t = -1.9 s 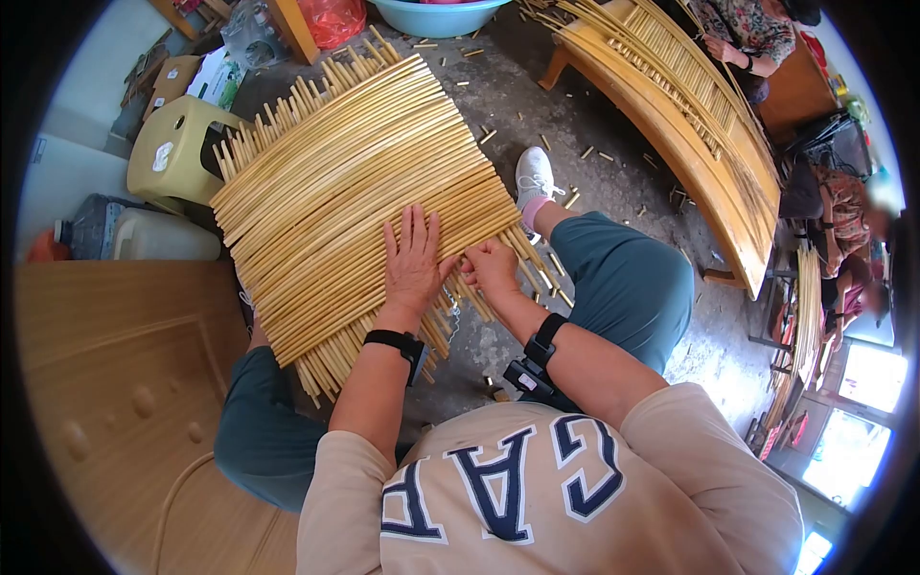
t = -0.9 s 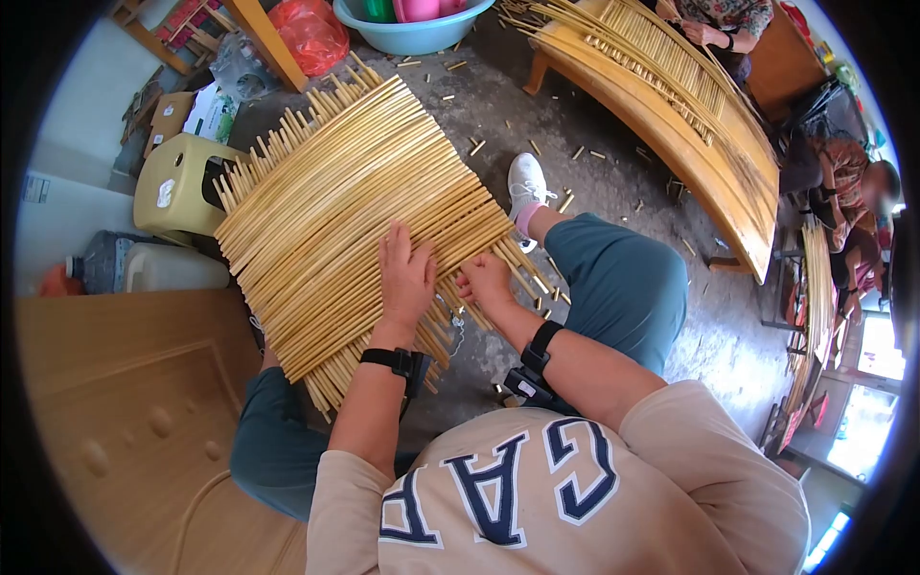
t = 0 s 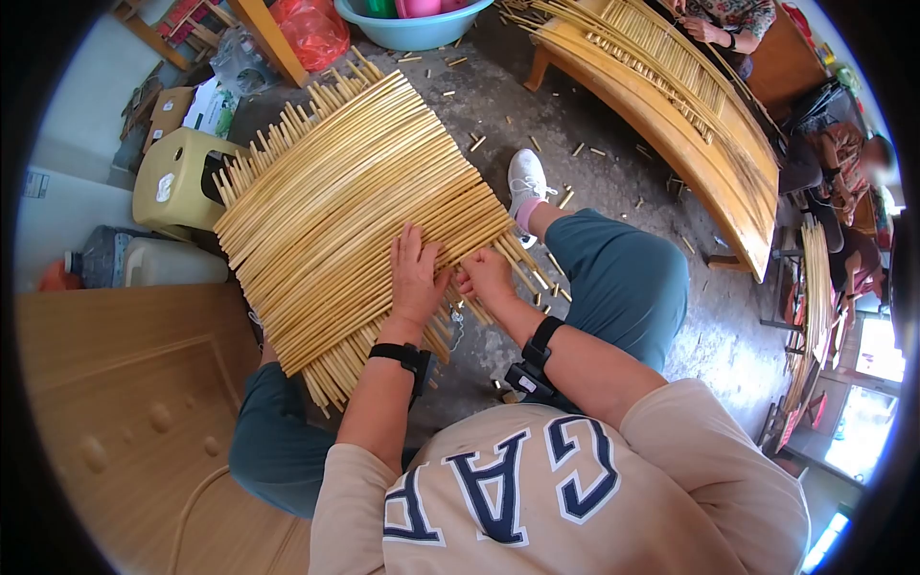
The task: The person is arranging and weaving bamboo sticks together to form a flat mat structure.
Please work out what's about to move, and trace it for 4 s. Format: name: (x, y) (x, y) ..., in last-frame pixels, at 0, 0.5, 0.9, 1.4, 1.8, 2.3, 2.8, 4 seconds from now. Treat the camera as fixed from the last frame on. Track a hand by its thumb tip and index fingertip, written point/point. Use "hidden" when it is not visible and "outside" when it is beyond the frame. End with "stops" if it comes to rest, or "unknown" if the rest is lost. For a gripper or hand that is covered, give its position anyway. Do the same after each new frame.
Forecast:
long thin bamboo sticks (small bunch): (451, 259) (452, 258) (453, 259) (452, 257) (454, 256) (456, 255) (458, 254) (401, 294)
left hand: (446, 266)/(441, 242) (445, 262)/(440, 240) (447, 264)/(441, 233) (448, 262)/(441, 232) (450, 261)/(444, 238) (449, 259)/(446, 238) (450, 243)/(450, 224) (454, 260)/(456, 236)

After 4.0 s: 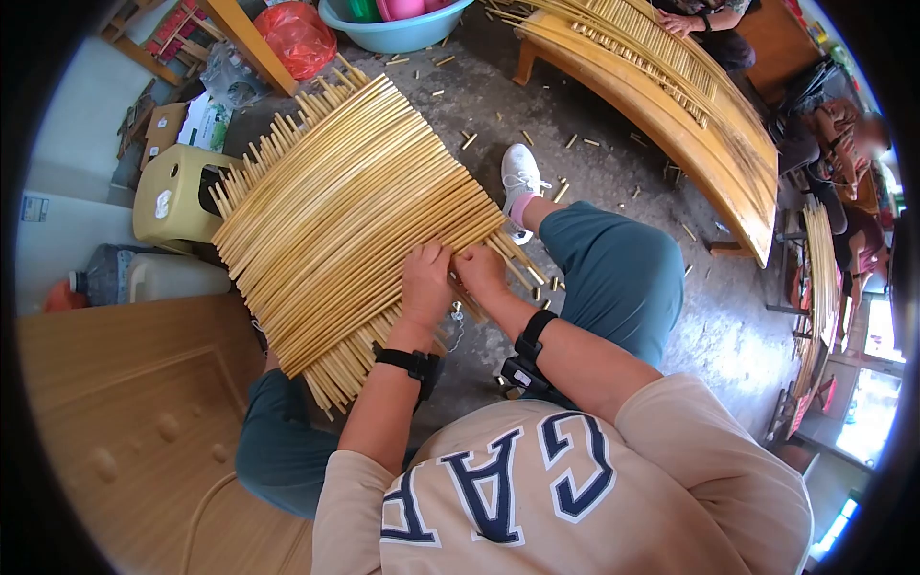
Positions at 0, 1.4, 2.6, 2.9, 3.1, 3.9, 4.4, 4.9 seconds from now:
left hand: (444, 261)/(444, 238) (441, 276)/(446, 255) (435, 281)/(446, 259) (442, 270)/(446, 251) (443, 263)/(441, 250) (442, 256)/(440, 253) (440, 260)/(438, 247) (367, 313)/(362, 292)

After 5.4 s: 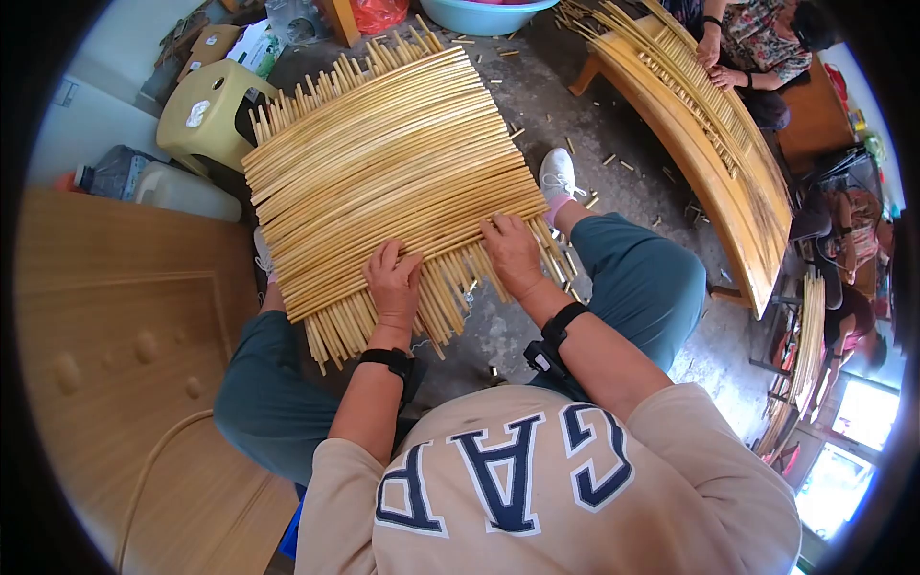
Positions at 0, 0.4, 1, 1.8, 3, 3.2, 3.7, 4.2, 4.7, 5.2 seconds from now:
left hand: (418, 259)/(417, 249) (421, 260)/(419, 251) (422, 261)/(417, 256) (421, 256)/(416, 251) (422, 258)/(418, 249) (421, 256)/(419, 249) (421, 255)/(417, 249) (415, 234)/(414, 221) stops
right hand: (492, 238)/(485, 220) (485, 233)/(490, 222) (433, 262)/(449, 277) (443, 260)/(450, 263) (442, 260)/(451, 253) (436, 257)/(447, 256) (443, 254)/(449, 252) stops

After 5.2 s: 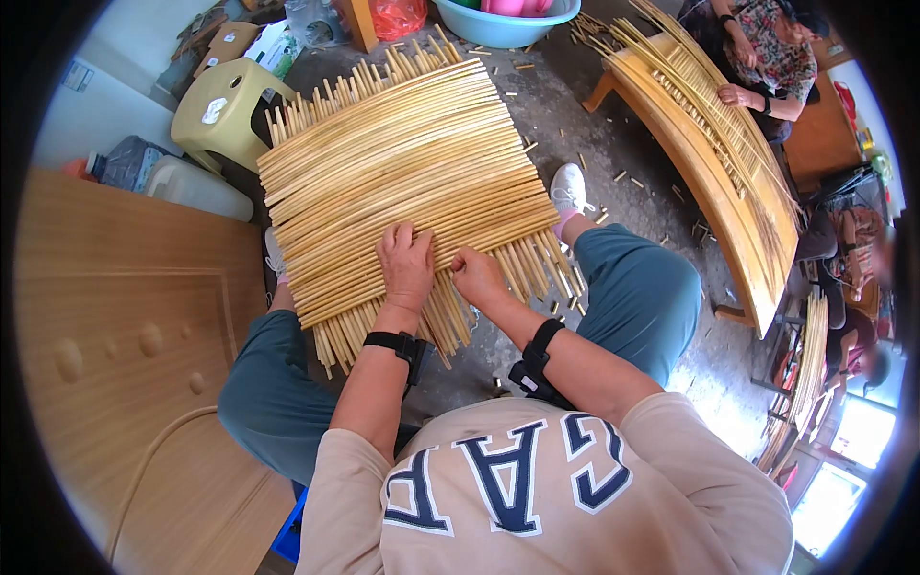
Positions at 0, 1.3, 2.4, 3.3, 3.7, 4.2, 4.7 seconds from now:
left hand: (428, 242)/(431, 228) (418, 227)/(417, 221) (444, 231)/(434, 199) (450, 263)/(455, 273) (452, 260)/(454, 265) (450, 261)/(451, 266) (451, 261)/(449, 272)

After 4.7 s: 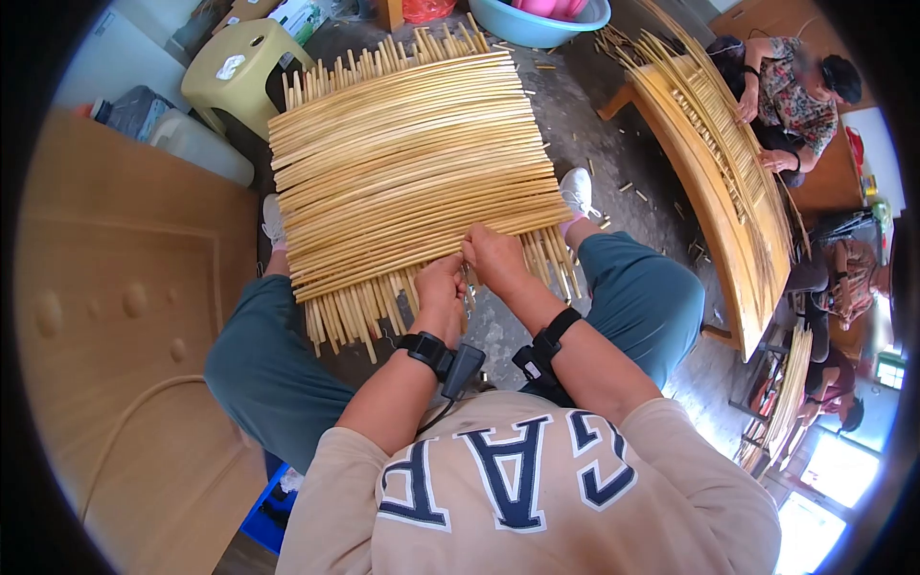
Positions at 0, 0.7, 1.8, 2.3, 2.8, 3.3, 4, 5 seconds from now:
right hand: (466, 237)/(475, 237) (460, 218)/(450, 223) (454, 257)/(447, 247) (456, 257)/(450, 249) (456, 257)/(452, 249) (461, 243)/(462, 236) (454, 245)/(459, 248) (456, 243)/(462, 248)

